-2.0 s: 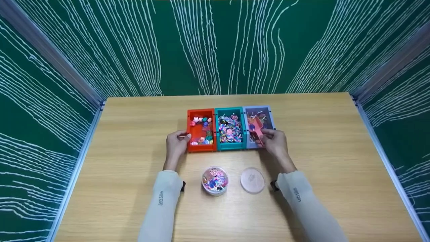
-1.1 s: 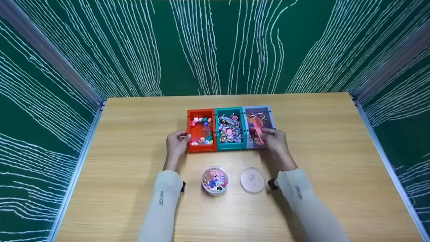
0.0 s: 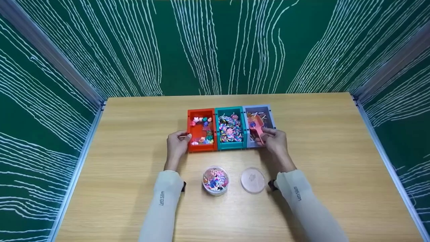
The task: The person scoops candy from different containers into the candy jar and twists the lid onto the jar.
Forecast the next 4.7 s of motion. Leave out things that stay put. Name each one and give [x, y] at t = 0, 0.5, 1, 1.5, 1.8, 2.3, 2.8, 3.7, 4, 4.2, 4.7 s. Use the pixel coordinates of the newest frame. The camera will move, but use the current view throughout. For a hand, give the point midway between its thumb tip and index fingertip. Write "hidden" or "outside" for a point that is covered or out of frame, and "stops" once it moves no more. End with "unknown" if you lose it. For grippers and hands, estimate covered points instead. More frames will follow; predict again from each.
pink plastic scoop: [257, 126] [257, 124] [258, 124] [259, 125] [261, 125] [263, 128] [262, 136] [252, 154] [246, 163] [243, 167] [237, 176]
scoopful of small lollipop candies: [253, 122] [253, 120] [253, 120] [254, 119] [255, 119] [256, 121] [255, 128] [243, 147] [237, 156] [233, 160] [227, 170]
left hand: [198, 132] [198, 132] [198, 132] [198, 132] [198, 132] [198, 132] [197, 132] [218, 166] [221, 174] [224, 176] [225, 177]
right hand: [271, 131] [272, 131] [273, 132] [275, 133] [277, 134] [280, 137] [280, 145] [273, 162] [267, 169] [265, 173] [260, 181]

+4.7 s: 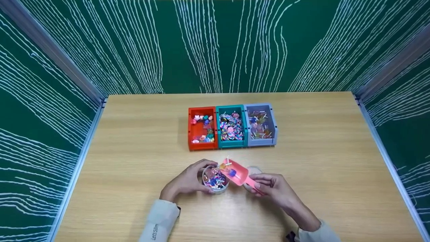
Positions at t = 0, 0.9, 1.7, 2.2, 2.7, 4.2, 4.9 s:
pink plastic scoop: [237, 174] [231, 178] [231, 175] [232, 175] [233, 173] [245, 155] [255, 136]
scoopful of small lollipop candies: [227, 168] [219, 175] [216, 175] [215, 178] [216, 178] hidden hidden
right hand: [260, 180] [255, 181] [255, 181] [257, 182] [258, 180] [267, 163] [275, 146]

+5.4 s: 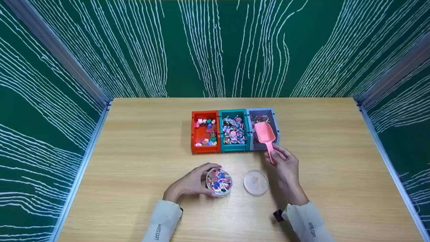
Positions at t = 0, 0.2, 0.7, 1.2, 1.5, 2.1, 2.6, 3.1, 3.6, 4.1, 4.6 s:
right hand: [282, 146] [282, 145] [277, 144] [274, 143] [273, 144] [271, 146] [271, 149] [276, 153] [279, 165] [265, 180] [258, 181]

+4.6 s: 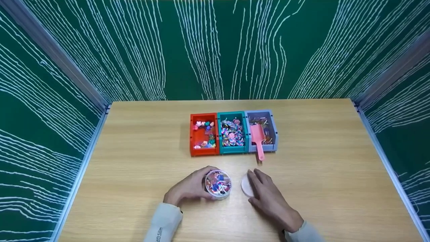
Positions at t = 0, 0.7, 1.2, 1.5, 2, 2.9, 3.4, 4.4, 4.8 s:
clear round candy jar: [218, 184] [226, 188] [233, 189] stops
clear round jar lid: [253, 185] [259, 183] [253, 183] [246, 187] [239, 189] stops
left hand: [228, 182] [236, 186] [242, 187] [247, 188] stops
right hand: [257, 183] [264, 181] [257, 182] [252, 186] [245, 189] [242, 189] stops

